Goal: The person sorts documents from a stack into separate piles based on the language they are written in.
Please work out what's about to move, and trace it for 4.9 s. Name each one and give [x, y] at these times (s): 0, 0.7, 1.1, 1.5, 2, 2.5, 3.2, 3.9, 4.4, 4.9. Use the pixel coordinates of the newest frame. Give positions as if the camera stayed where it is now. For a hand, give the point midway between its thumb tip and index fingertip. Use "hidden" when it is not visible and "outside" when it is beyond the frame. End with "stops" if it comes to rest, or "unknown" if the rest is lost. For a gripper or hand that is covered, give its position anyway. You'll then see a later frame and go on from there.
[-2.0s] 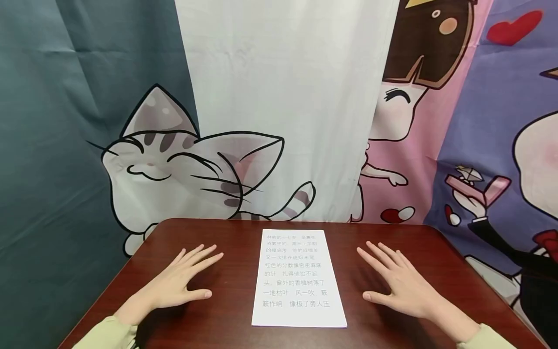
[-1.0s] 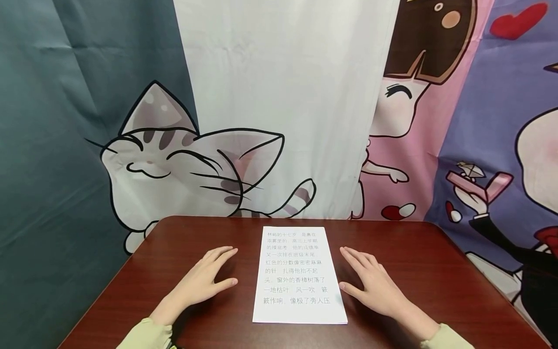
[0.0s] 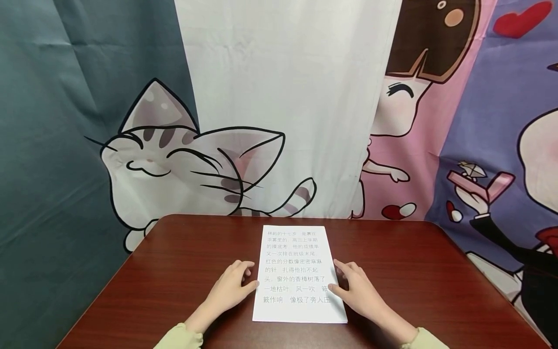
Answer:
left hand: [254, 276] [255, 280] [258, 282] [261, 284] [266, 286] [265, 287] [264, 282] [263, 278] [261, 282] [257, 281]
right hand: [331, 276] [332, 285] [332, 287] [332, 287] [337, 288] [337, 287] [338, 283] [341, 282] [340, 287] [337, 284]

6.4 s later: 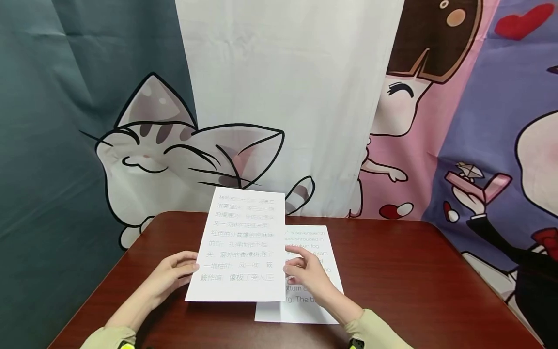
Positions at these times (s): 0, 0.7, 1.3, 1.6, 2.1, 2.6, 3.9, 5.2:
white sheet with Chinese text: [243, 242] [220, 249] [215, 258] [213, 265] stops
left hand: [199, 262] [174, 270] [169, 277] [166, 282] [165, 282] [162, 282] [160, 280] [208, 271]
right hand: [283, 259] [258, 266] [249, 273] [246, 276] [246, 280] [242, 282] [247, 281] [289, 266]

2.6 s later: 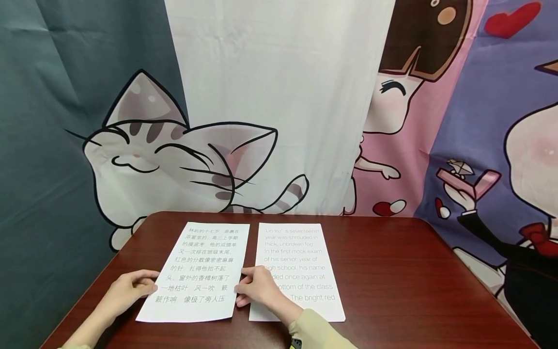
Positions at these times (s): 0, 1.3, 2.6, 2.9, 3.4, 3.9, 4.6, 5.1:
left hand: [154, 284] [152, 282] [201, 272] [213, 269] [231, 274] [241, 278] [253, 282] [256, 285]
right hand: [236, 282] [241, 281] [283, 265] [294, 263] [310, 266] [325, 271] [330, 282] [329, 285]

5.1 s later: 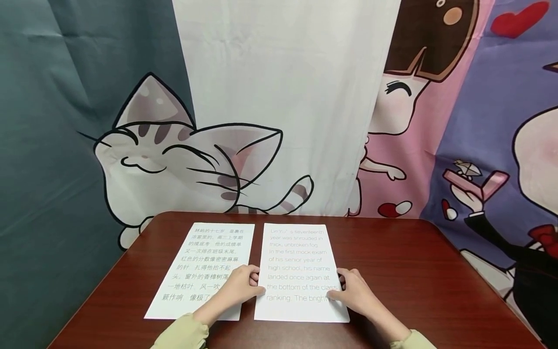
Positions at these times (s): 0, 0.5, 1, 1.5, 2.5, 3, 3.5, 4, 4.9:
white sheet with English text: [299, 269] [299, 270] [300, 272] [300, 272] [300, 272] [301, 272] [302, 270] [305, 262] [328, 252]
left hand: [260, 284] [260, 286] [260, 286] [260, 286] [261, 285] [261, 284] [264, 285] [265, 283] [288, 271]
right hand: [333, 285] [333, 287] [334, 289] [334, 287] [338, 288] [340, 285] [341, 281] [346, 278] [372, 268]

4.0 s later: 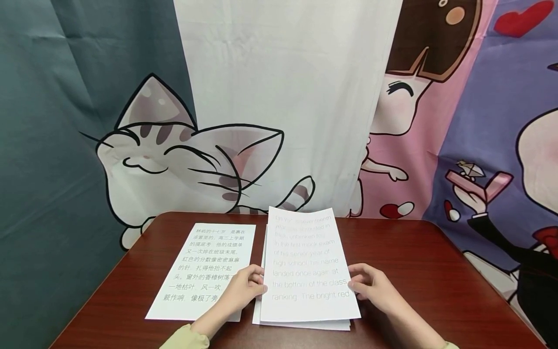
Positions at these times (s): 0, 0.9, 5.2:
white sheet with English text: [306, 263] [330, 253] [393, 276]
left hand: [266, 284] [289, 272] [359, 292]
right hand: [348, 279] [374, 270] unknown

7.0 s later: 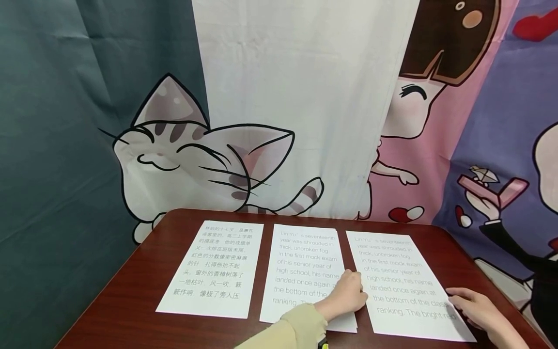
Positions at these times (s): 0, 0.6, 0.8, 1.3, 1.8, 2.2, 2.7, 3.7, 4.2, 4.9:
left hand: [364, 297] [354, 282] [348, 281] [325, 278] [304, 277] [283, 280] [266, 280] [269, 287] stops

